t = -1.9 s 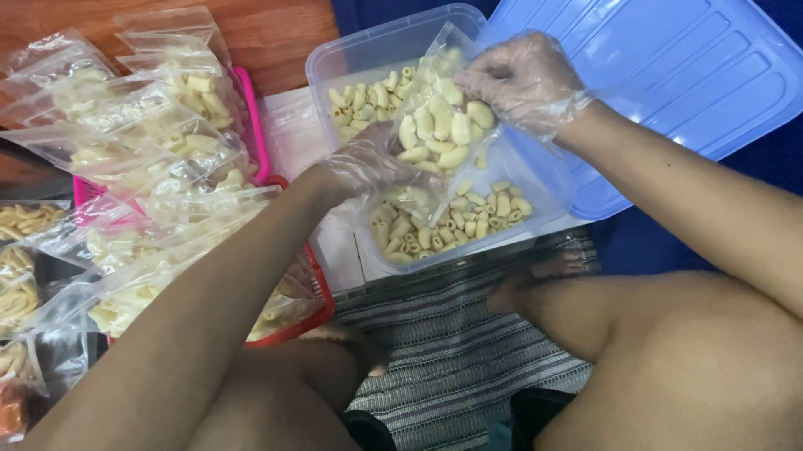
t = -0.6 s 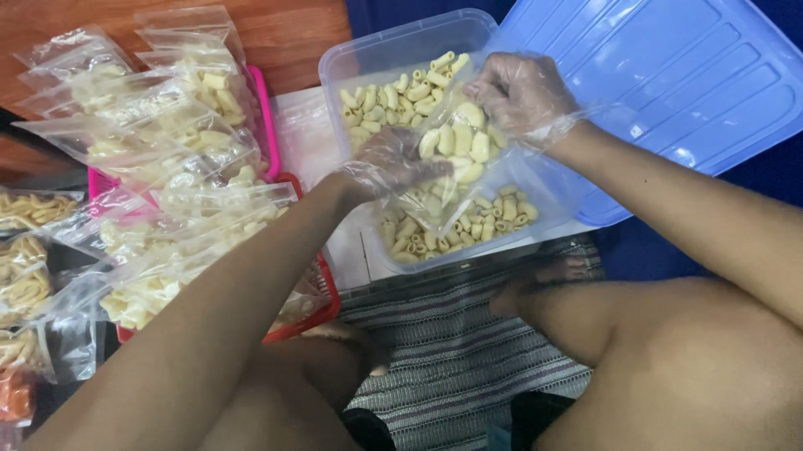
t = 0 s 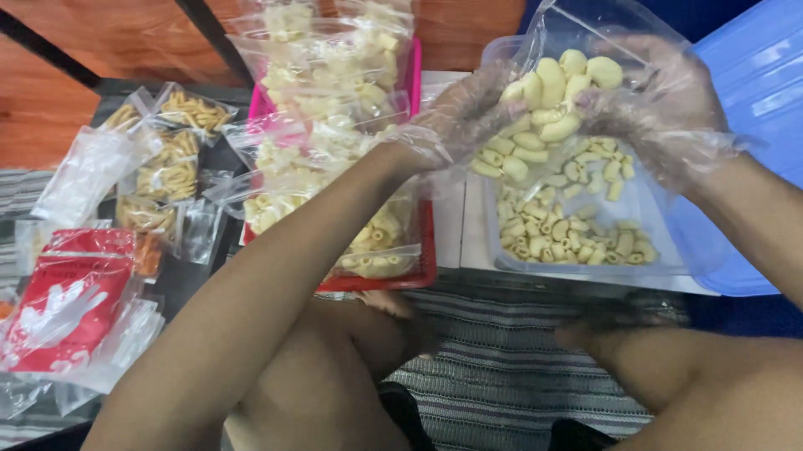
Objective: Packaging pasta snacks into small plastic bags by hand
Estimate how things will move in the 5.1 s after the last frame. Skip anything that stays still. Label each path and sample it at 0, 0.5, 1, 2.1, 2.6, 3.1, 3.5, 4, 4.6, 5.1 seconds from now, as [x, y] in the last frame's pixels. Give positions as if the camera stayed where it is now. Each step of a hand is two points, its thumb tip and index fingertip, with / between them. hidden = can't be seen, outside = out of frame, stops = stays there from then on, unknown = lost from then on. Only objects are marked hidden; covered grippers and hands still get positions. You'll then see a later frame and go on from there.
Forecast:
clear zip bag filled with pasta snacks: [546, 110] [404, 87] [274, 170] [337, 208] [293, 196] [293, 196] [293, 196] hidden hidden hidden
small clear plastic zip bag: hidden hidden hidden hidden hidden hidden [442, 118] [445, 104] [559, 110] [606, 158]
left hand: [526, 112]/[534, 83] [298, 229]/[296, 196] [253, 239]/[256, 217] [384, 196]/[385, 156] [476, 159]/[464, 132] [463, 147]/[465, 137] [444, 171]/[444, 164] [453, 60]/[448, 61] [524, 135]/[548, 10] [624, 229]/[632, 101]
right hand: [576, 106]/[597, 46] [434, 85]/[460, 14] [302, 166]/[299, 114] [505, 178]/[507, 152] [496, 200]/[494, 157] [494, 184]/[516, 155] [492, 206]/[498, 183] [504, 157]/[518, 144] [600, 96]/[591, 94] [619, 119]/[621, 112]

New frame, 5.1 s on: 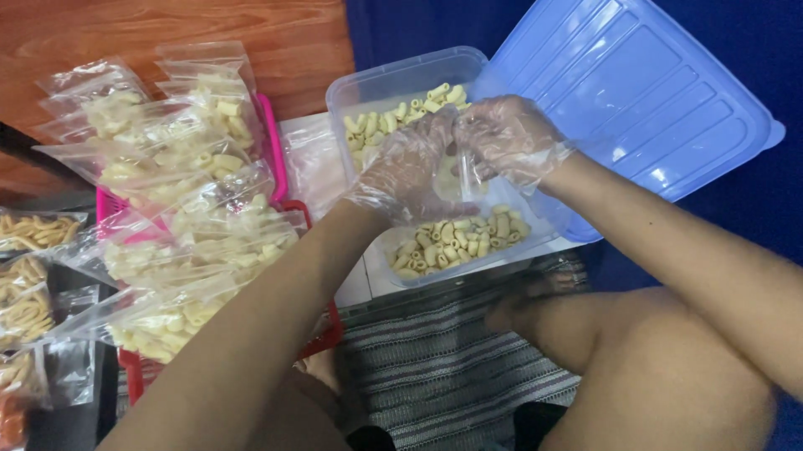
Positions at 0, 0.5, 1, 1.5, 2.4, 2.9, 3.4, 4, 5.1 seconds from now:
small clear plastic zip bag: [452, 163] [454, 145] [458, 147] [455, 147] [417, 141] [409, 171] [406, 182] [410, 167] [403, 170]
left hand: [481, 222]/[451, 112] [488, 190]/[468, 88] [494, 187]/[477, 98] [488, 183]/[485, 97] [436, 183]/[430, 102] [409, 220]/[423, 145] [411, 236]/[410, 156] [426, 211]/[412, 136] [404, 212]/[403, 133]
right hand: [452, 127]/[454, 120] [485, 104]/[487, 98] [480, 137]/[484, 112] [470, 145]/[461, 140] [454, 170]/[444, 144] [426, 193]/[430, 195] [456, 228]/[456, 218] [449, 221]/[455, 209] [413, 143]/[436, 152]

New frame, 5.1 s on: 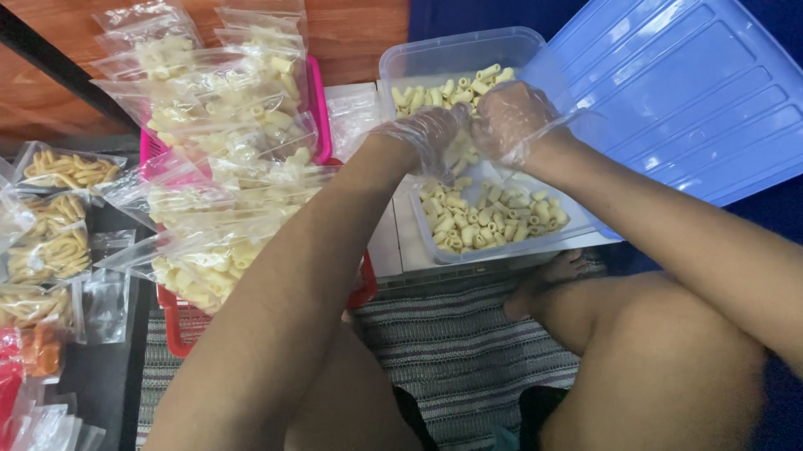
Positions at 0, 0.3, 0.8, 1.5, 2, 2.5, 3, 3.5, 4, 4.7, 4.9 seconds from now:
small clear plastic zip bag: [457, 148] [457, 137] [459, 129] [458, 115] [478, 126] [466, 120] [462, 123] [466, 121] [463, 126] [450, 139] [449, 138]
left hand: [453, 191]/[460, 110] [462, 181]/[465, 99] [487, 172]/[479, 101] [484, 122]/[500, 74] [489, 94]/[517, 59] [492, 87]/[512, 68] [491, 65]/[482, 43] [505, 100]/[495, 78] [496, 130]/[492, 87] [479, 179]/[466, 80] [476, 179]/[472, 92]
right hand: [469, 122]/[491, 134] [481, 111]/[502, 127] [502, 105]/[510, 107] [494, 59]/[502, 25] [461, 133]/[459, 118] [454, 156]/[439, 162] [451, 173]/[449, 180] [449, 155]/[445, 148] [463, 184]/[456, 167] [483, 231]/[474, 216] [482, 216]/[476, 204]

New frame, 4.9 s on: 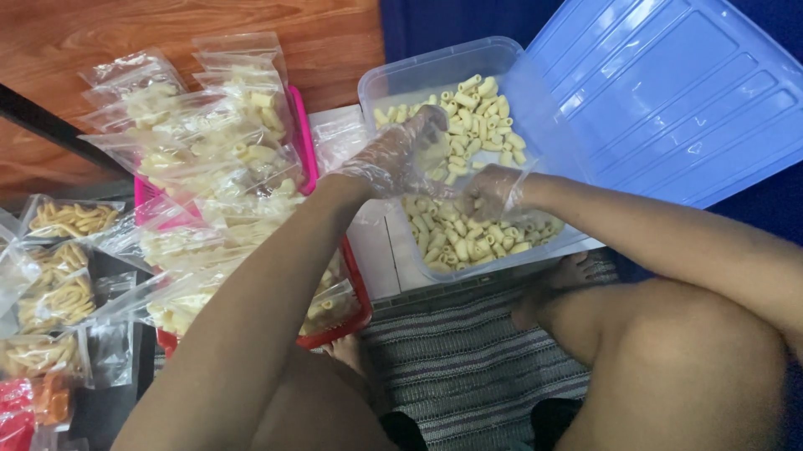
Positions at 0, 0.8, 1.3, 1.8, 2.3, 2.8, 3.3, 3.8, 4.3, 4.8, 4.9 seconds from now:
small clear plastic zip bag: [427, 157] [434, 153] [439, 150] [421, 151] [415, 155] [417, 157] [437, 158] [438, 156] [429, 161] [419, 163] [412, 169]
left hand: [457, 195]/[445, 108] [462, 187]/[449, 136] [474, 183]/[470, 103] [448, 185]/[445, 124] [441, 185]/[431, 113] [444, 190]/[434, 127] [460, 192]/[450, 126] [478, 185]/[458, 119] [460, 192]/[440, 128] [454, 175]/[442, 117] [449, 169]/[441, 115]
right hand: [476, 226]/[470, 215] [474, 111]/[470, 105] [438, 147]/[422, 134] [448, 189]/[444, 158] [440, 187]/[455, 189] [466, 195]/[464, 187] [459, 119]/[466, 121] [430, 119]/[453, 126] [428, 129]/[425, 124] [457, 111]/[447, 101] [467, 142]/[455, 123]

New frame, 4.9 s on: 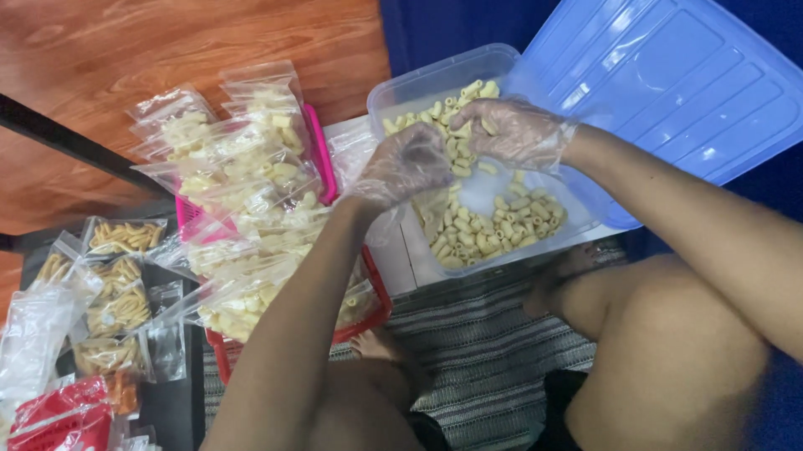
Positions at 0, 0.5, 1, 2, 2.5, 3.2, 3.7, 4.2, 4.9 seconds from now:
small clear plastic zip bag: [424, 175] [463, 141] [477, 131] [455, 123] [460, 122] [463, 164] [459, 166] [440, 166] [439, 166]
left hand: [457, 175]/[449, 126] [474, 132]/[461, 75] [473, 174]/[471, 135] [449, 70]/[458, 90] [487, 113]/[473, 87] [472, 192]/[473, 141] [472, 194]/[464, 141] [456, 202]/[445, 148] [452, 200]/[433, 148]
right hand: [474, 148]/[463, 130] [460, 159]/[452, 154] [472, 103]/[469, 95] [454, 137]/[444, 96] [455, 158]/[450, 73] [505, 238]/[500, 209] [486, 244]/[486, 217] [482, 193]/[480, 178] [432, 160]/[434, 138]

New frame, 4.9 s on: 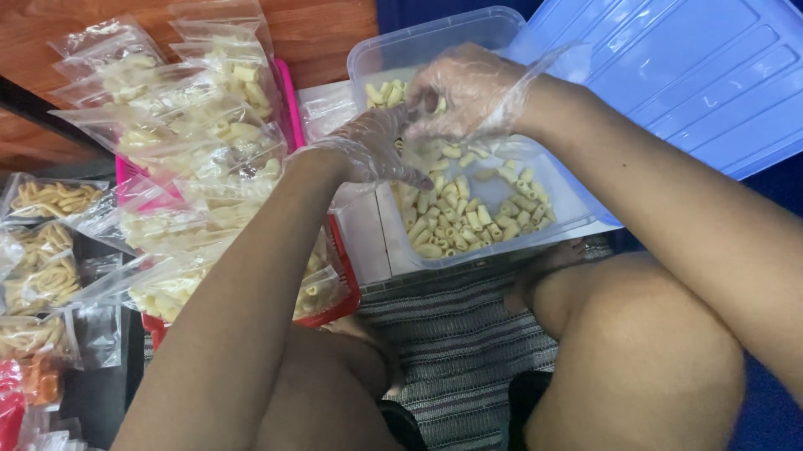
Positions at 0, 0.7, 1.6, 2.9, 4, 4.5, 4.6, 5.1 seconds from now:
small clear plastic zip bag: [420, 148] [414, 151] [425, 151] [430, 160] [437, 149] stops
left hand: [433, 188]/[414, 127] [427, 190]/[421, 133] [440, 181]/[413, 136] [448, 158]/[423, 110] [443, 113]/[415, 95] [429, 128]/[428, 106] [426, 106]/[421, 95] [417, 112]/[409, 92]
right hand: [411, 140]/[415, 115] [406, 77]/[399, 71] [465, 126]/[462, 133] [476, 169]/[477, 159] [437, 142]/[433, 74] [451, 120]/[453, 112] [449, 118]/[453, 119] [458, 105]/[460, 116]

